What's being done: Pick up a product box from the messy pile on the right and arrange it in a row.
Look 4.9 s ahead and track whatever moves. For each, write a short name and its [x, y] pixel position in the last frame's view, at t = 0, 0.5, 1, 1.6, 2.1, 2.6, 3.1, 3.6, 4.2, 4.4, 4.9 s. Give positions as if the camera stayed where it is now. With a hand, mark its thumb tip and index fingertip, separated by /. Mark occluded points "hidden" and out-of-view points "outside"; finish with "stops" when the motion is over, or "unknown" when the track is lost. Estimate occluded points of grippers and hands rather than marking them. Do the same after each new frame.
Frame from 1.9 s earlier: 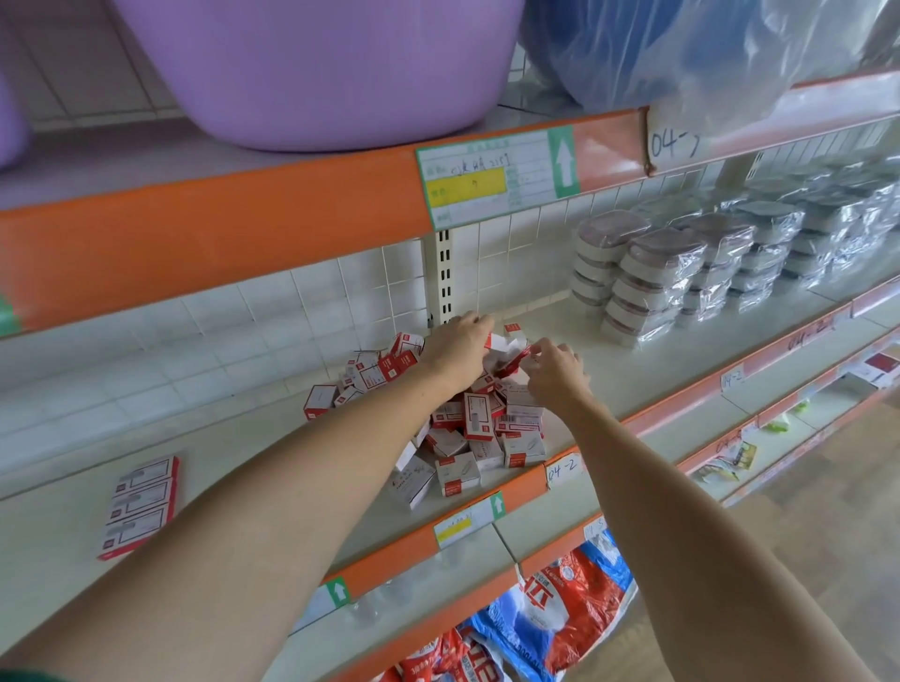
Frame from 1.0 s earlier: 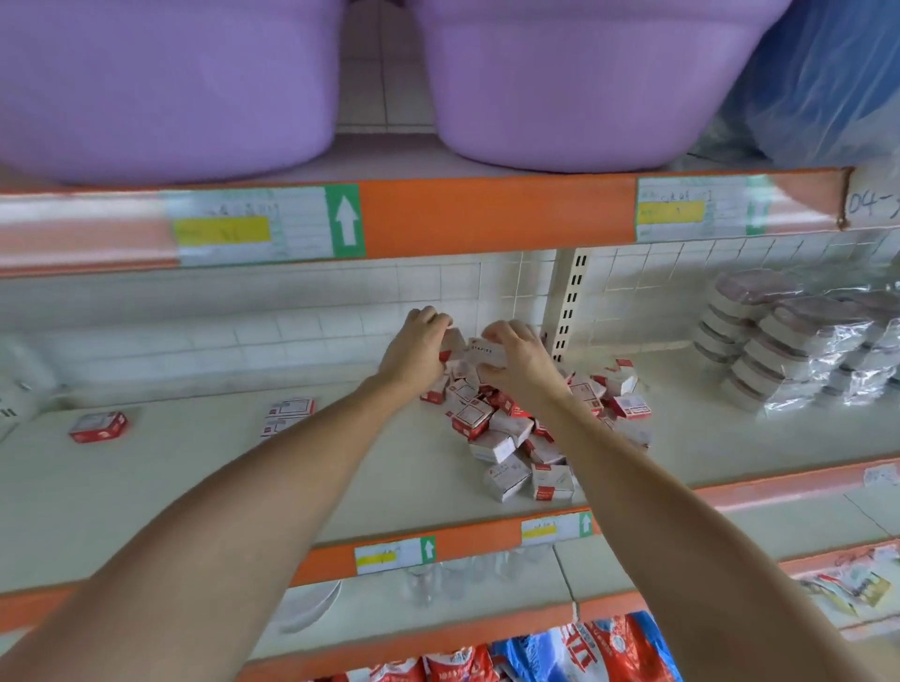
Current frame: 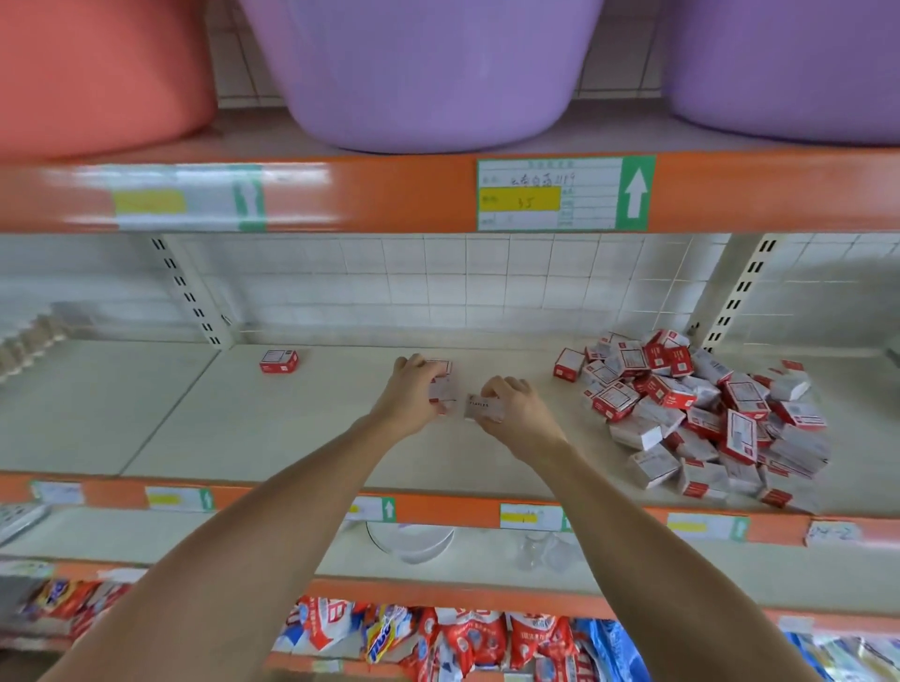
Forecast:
small white and red box: [442, 389] [435, 400] [427, 386] [423, 372] [424, 370] [428, 377] [424, 376] [391, 384] [373, 400] [362, 400] [325, 388]
flat white box: [484, 408] [480, 417] [469, 422] [463, 389] [465, 378] [460, 371] [459, 369] [463, 369] stops
left hand: [445, 407]/[445, 373] [434, 414]/[438, 387] [428, 404]/[429, 381] [426, 385]/[427, 359] [429, 382]/[429, 355] [429, 386]/[432, 364] [428, 386]/[429, 361] [391, 391]/[390, 372] [346, 391]/[347, 378] [330, 390]/[332, 377] [294, 391]/[294, 376]
right hand: [482, 415]/[489, 397] [476, 424]/[483, 407] [472, 426]/[458, 424] [480, 402]/[457, 382] [480, 391]/[461, 367] [478, 396]/[454, 364] [478, 393]/[454, 361] [430, 380]/[419, 356] [392, 401]/[378, 390] [379, 402]/[365, 390] [340, 390]/[332, 390]

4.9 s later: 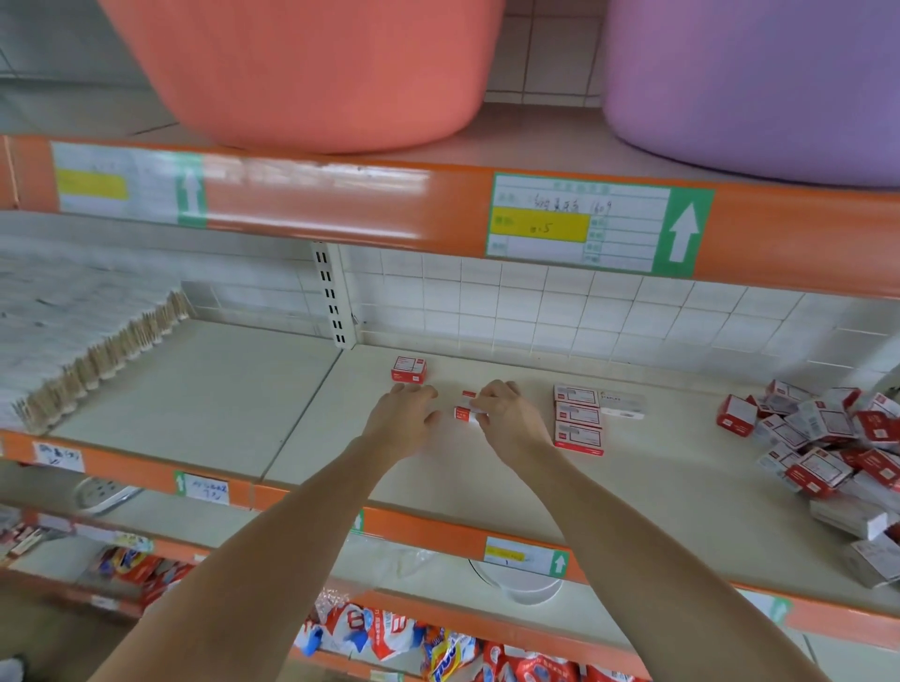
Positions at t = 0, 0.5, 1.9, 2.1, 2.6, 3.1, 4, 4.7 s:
small white and red box: [467, 408] [448, 380] [430, 375] stops
left hand: [437, 408]/[433, 390] [410, 385]/[414, 379] [398, 384]/[402, 376] [406, 387]/[411, 381] [538, 398]/[533, 374] [755, 431]/[733, 409] outside outside
right hand: [484, 413]/[472, 410] [472, 390]/[454, 387] [450, 379]/[436, 370] [459, 389]/[442, 374] [572, 407]/[574, 382] [820, 445]/[815, 418] outside outside

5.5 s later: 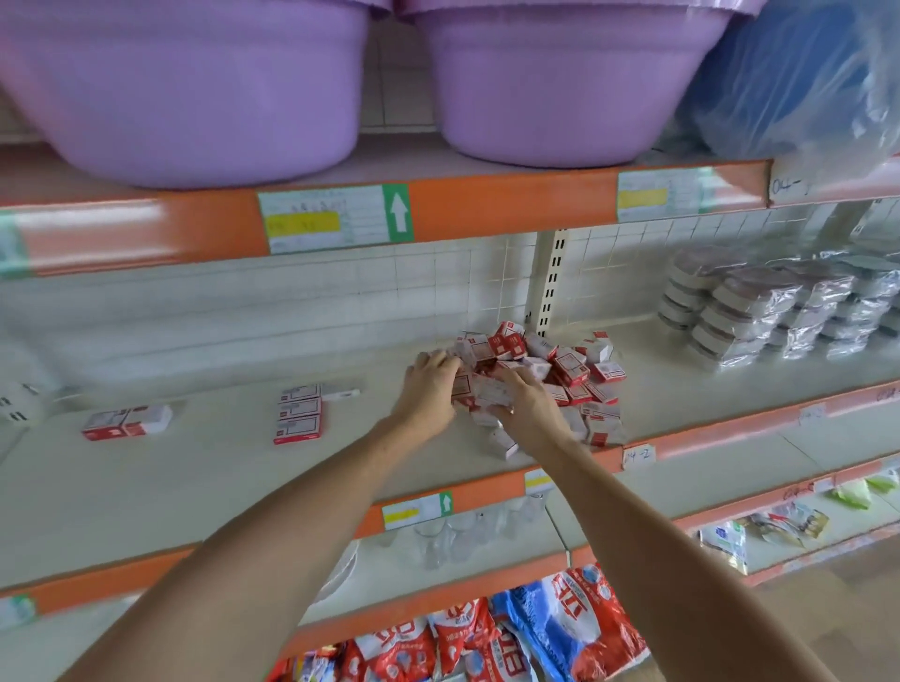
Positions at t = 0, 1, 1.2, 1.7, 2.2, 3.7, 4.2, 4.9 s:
flat red and white box: [461, 382] [270, 461] [271, 462] [243, 468] [245, 475] [291, 456] [297, 449] [291, 446]
small white box: [491, 392] [317, 449] [320, 446] [293, 451] [295, 458] [340, 443] [341, 443] [270, 425]
left hand: [450, 402]/[458, 366] [273, 467]/[267, 447] [270, 467]/[267, 447] [246, 477]/[240, 456] [246, 483]/[239, 462] [275, 462]/[286, 444] [279, 451]/[290, 438] [251, 440]/[249, 418]
right hand: [495, 410]/[496, 370] [316, 466]/[313, 433] [316, 463]/[313, 430] [291, 471]/[287, 439] [290, 475]/[287, 445] [335, 460]/[333, 433] [335, 460]/[333, 433] [270, 446]/[270, 417]

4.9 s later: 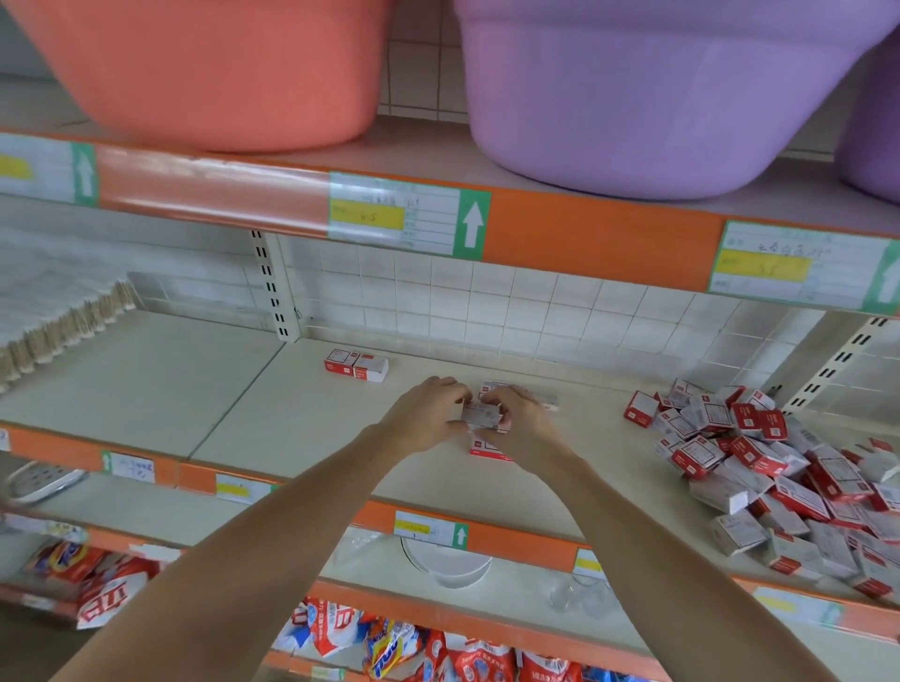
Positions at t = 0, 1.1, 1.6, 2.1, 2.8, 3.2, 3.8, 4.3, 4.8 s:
small white box: [481, 415] [405, 398] [399, 376] stops
left hand: [467, 425]/[466, 402] [384, 386]/[386, 367] [339, 384]/[342, 387] [342, 386]/[343, 389] [481, 406]/[480, 382] [626, 440]/[625, 407] [838, 512]/[840, 486] [857, 511]/[875, 479] [821, 492]/[873, 481]
right hand: [479, 436]/[485, 408] [416, 405]/[412, 401] [418, 383]/[405, 379] [422, 389]/[404, 378] [507, 418]/[515, 388] [662, 460]/[678, 427] [879, 556]/[897, 518] [890, 548]/[895, 545] [855, 528]/[879, 530]

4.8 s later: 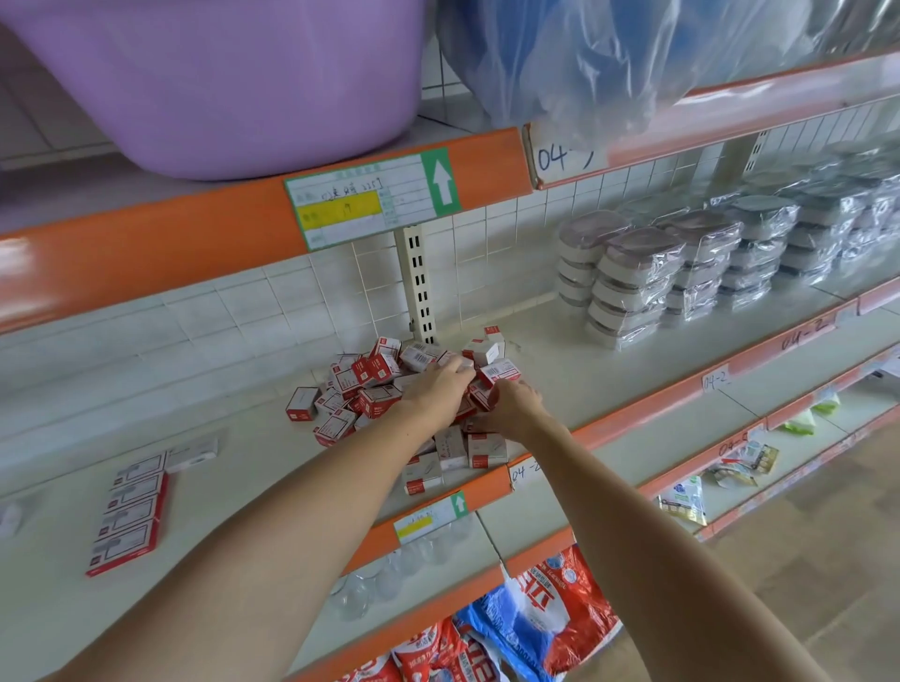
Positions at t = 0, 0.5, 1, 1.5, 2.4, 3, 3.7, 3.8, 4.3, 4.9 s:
small red and white box: [458, 364] [463, 364] [457, 368] [363, 382] [129, 518] [95, 535] [85, 544] [85, 543] [100, 543] [97, 545]
flat red and white box with barcode: [480, 423] [495, 418] [480, 391] [393, 381] [160, 503] [124, 572] [111, 603] [100, 597] [118, 587] [123, 573]
left hand: [436, 403]/[470, 371] [437, 399]/[468, 364] [422, 395]/[446, 362] [361, 400]/[358, 361] [115, 541]/[103, 510] [71, 561]/[59, 539] [51, 571]/[47, 545] [52, 570]/[48, 544] [69, 568]/[61, 546] [69, 569]/[60, 549]
right hand: [472, 415]/[492, 404] [493, 413]/[502, 408] [470, 386]/[479, 384] [390, 381]/[382, 368] [161, 520]/[143, 502] [119, 604]/[110, 571] [97, 629]/[102, 599] [91, 603]/[102, 593] [111, 622]/[123, 575] [134, 587]/[129, 570]

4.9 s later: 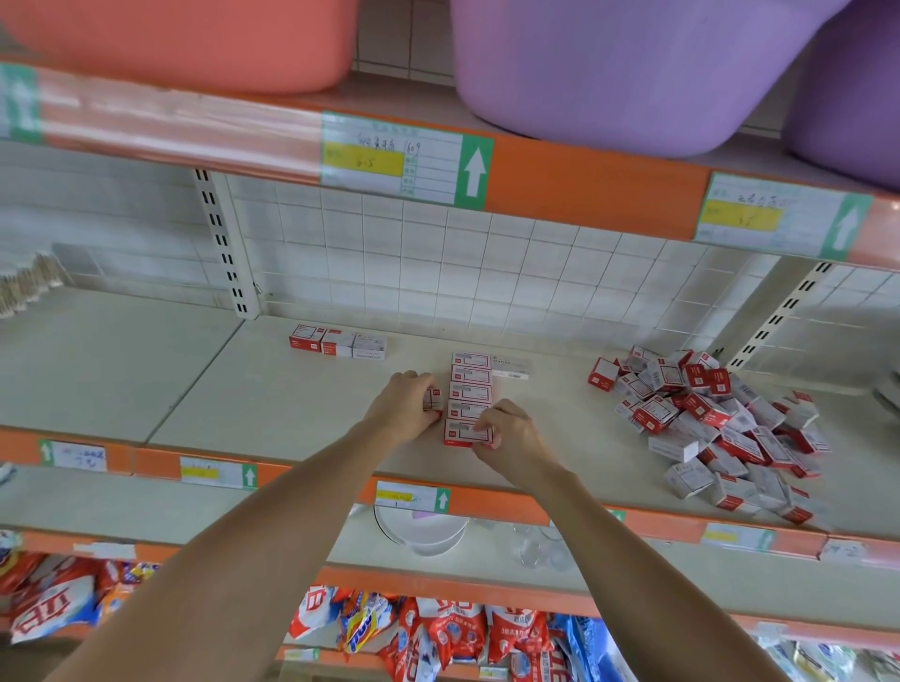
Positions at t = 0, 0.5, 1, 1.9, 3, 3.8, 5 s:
small red and white box: [432, 399] [430, 401] [419, 402] [396, 390] [305, 368] [300, 357] [303, 356]
left hand: [439, 410]/[432, 391] [436, 411]/[428, 394] [406, 413]/[399, 375] [396, 395]/[389, 377] [288, 373]/[311, 365] [293, 365]/[294, 347] [284, 356]/[296, 347]
right hand: [479, 449]/[479, 434] [468, 438]/[482, 434] [420, 412]/[422, 380] [415, 386]/[416, 374] [343, 383]/[339, 376] [323, 370]/[321, 358] [328, 378]/[324, 364]

